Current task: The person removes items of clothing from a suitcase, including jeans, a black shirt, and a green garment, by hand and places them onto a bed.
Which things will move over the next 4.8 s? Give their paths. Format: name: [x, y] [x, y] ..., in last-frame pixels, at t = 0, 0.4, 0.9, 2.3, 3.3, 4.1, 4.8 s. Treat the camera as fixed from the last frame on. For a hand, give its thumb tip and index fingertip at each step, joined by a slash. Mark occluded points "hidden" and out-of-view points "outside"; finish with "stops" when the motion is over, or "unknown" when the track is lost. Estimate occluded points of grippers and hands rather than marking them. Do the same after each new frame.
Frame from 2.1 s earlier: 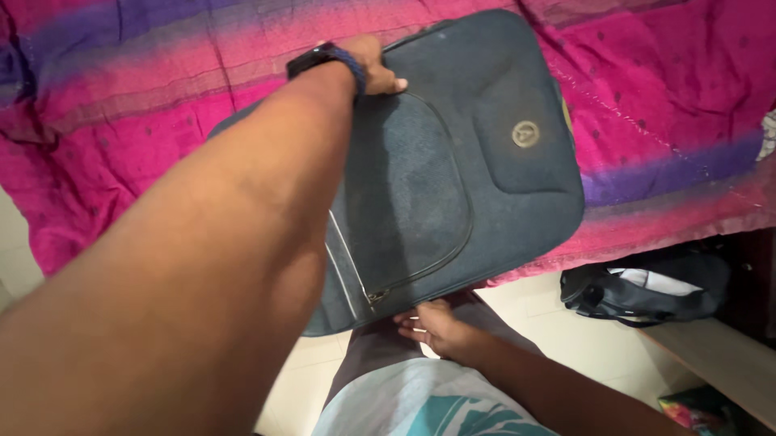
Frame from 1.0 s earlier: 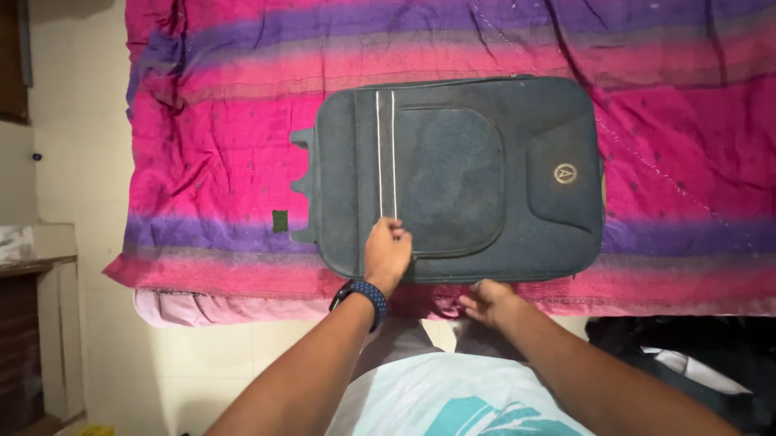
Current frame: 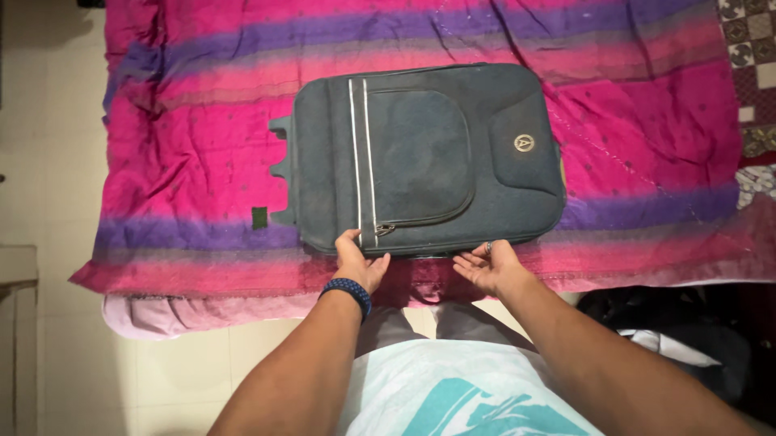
dark gray suitcase: [424, 162] [438, 158] [438, 149] [431, 130] [435, 134] [431, 139] [422, 147]
left hand: [355, 229]/[364, 240] [365, 221]/[379, 230] [366, 215]/[377, 232] [366, 205]/[382, 211] [370, 219]/[381, 221] [370, 225]/[379, 227] [367, 231]/[367, 231]
right hand: [478, 251]/[468, 248] [451, 250]/[443, 242] [536, 213]/[523, 210] [560, 210]/[555, 208] [583, 177]/[577, 166] [579, 159]/[575, 157] [550, 117]/[550, 117]

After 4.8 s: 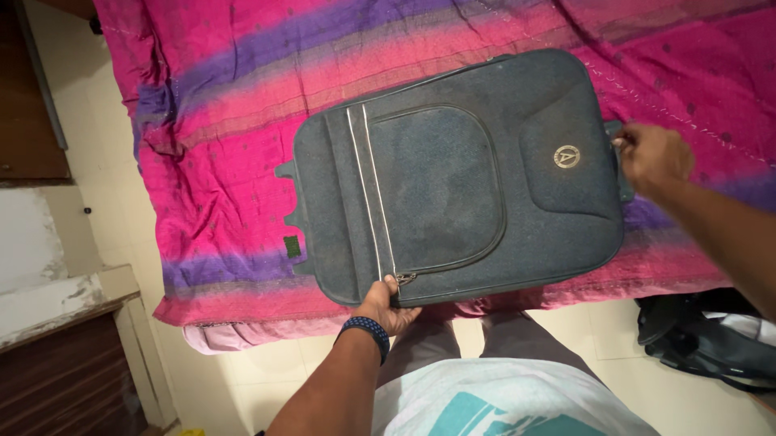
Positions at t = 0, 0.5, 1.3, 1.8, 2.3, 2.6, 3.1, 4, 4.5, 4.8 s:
dark gray suitcase: [458, 182] [461, 183] [462, 183] [451, 195] [452, 195] [449, 197] [454, 198] [453, 196] [449, 196] [445, 196]
left hand: [398, 278]/[398, 280] [396, 280]/[403, 279] [394, 271]/[406, 281] [389, 273]/[397, 281] [393, 275]/[397, 282] [387, 276]/[396, 285] [386, 275]/[396, 284] [391, 274]/[399, 281] [389, 271]/[394, 276] [383, 270]/[392, 276]
right hand: [621, 140]/[620, 138] [625, 121]/[619, 120] [623, 78]/[611, 79] [614, 75]/[604, 73] [610, 72]/[614, 75] [607, 68]/[613, 70] [583, 50]/[588, 46] [548, 43]/[545, 39] [529, 135]/[542, 122] [532, 230]/[558, 221]

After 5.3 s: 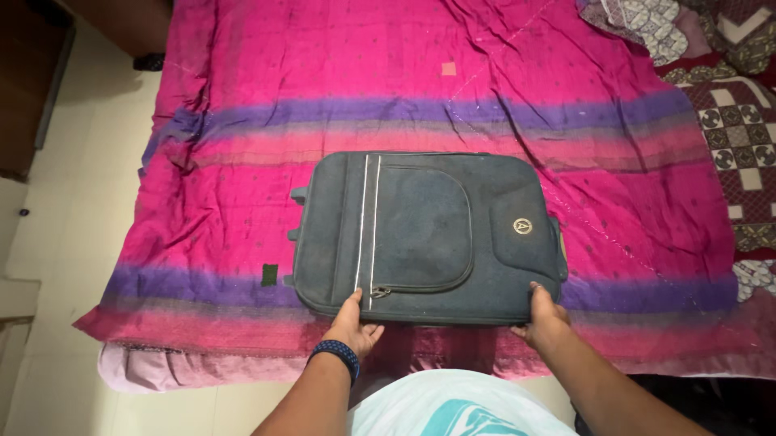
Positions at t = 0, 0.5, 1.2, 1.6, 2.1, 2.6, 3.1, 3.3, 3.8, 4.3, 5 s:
dark gray suitcase: [427, 239] [432, 244] [440, 206] [446, 192] [438, 217] stops
left hand: [357, 289]/[371, 298] [341, 249]/[357, 259] [359, 44]/[371, 53] [361, 46]/[364, 51] [380, 199]/[383, 203] [354, 330]/[350, 335] [346, 347]/[341, 352] [349, 348]/[343, 354] [355, 344]/[351, 350] [370, 326]/[364, 332] [379, 298]/[376, 306]
right hand: [532, 280]/[537, 299] [574, 258]/[568, 266] [622, 62]/[617, 60] [607, 47]/[597, 54] [510, 201]/[504, 204] [497, 322]/[502, 322] [507, 321]/[507, 326] [512, 305]/[506, 308] [545, 286]/[544, 291] [553, 292]/[557, 302] [544, 281]/[555, 291]

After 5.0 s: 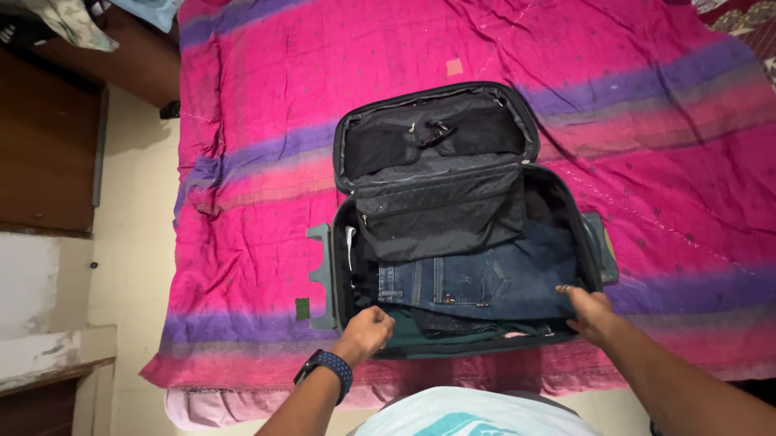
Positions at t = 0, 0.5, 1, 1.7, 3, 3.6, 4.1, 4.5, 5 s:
folded blue jeans: [479, 277] [484, 275] [468, 281] [475, 272] [486, 292] [479, 283] [477, 296] [442, 319] [423, 353]
left hand: [391, 320]/[388, 328] [390, 313]/[389, 318] [391, 304]/[390, 309] [398, 276]/[400, 279] [404, 247]/[391, 212] [395, 277]/[402, 242] [402, 272]/[404, 241] [385, 274]/[393, 249] [371, 290]/[339, 266]
right hand: [560, 289]/[574, 298] [560, 287]/[566, 293] [536, 271]/[539, 271] [520, 227]/[526, 226] [571, 190]/[517, 170] [557, 140]/[530, 153] [580, 113]/[533, 143] [527, 241]/[484, 253] [482, 272]/[468, 277]

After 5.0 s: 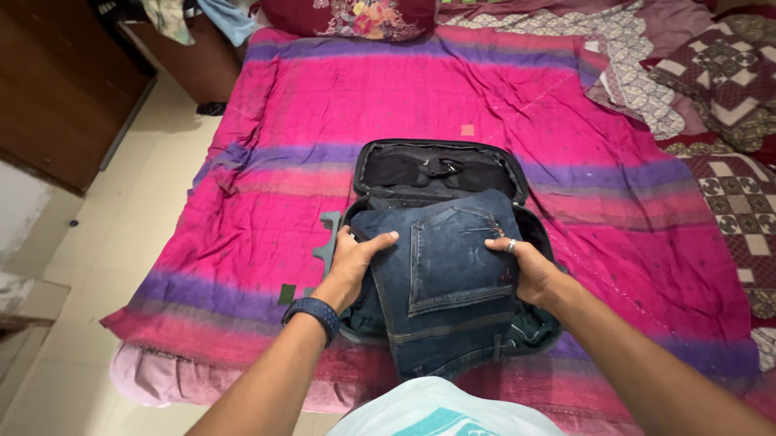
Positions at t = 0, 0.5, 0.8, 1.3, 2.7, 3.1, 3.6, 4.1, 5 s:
folded blue jeans: [439, 280] [404, 291] [360, 310] [288, 365] [208, 391] [259, 343] [310, 313] [293, 288] [320, 264]
left hand: [394, 236]/[362, 222] [349, 282]/[300, 259] [293, 320]/[244, 310] [190, 424]/[135, 428] outside [147, 352]/[110, 335] [227, 292]/[202, 259] [236, 243]/[204, 226] [317, 274]/[314, 262]
right hand: [489, 243]/[473, 252] [435, 251]/[426, 260] [371, 264]/[370, 271] [268, 324]/[273, 330] [183, 353]/[187, 356] [254, 310]/[258, 313] [321, 287]/[320, 295] [345, 251]/[352, 253] [415, 295]/[415, 295]

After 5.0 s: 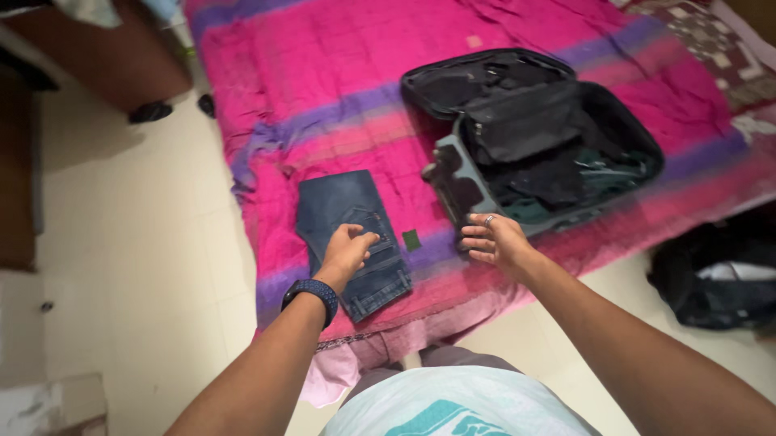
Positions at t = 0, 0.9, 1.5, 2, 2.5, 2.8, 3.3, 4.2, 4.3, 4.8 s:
left hand: [376, 237]/[360, 229] [528, 288]/[516, 279] [624, 305]/[614, 303] [669, 288]/[664, 289] [668, 242]/[659, 245] [630, 204]/[620, 206] [538, 176]/[530, 181] [499, 169]/[494, 176] [499, 167]/[495, 175] [486, 168]/[483, 175]
right hand: [477, 218]/[472, 219] [659, 334]/[640, 331] [761, 403]/[729, 385] outside/[773, 373] outside/[752, 291] [727, 236]/[704, 236] [627, 165]/[615, 173] [566, 142]/[562, 152] [564, 140]/[560, 150] [545, 139]/[545, 147]

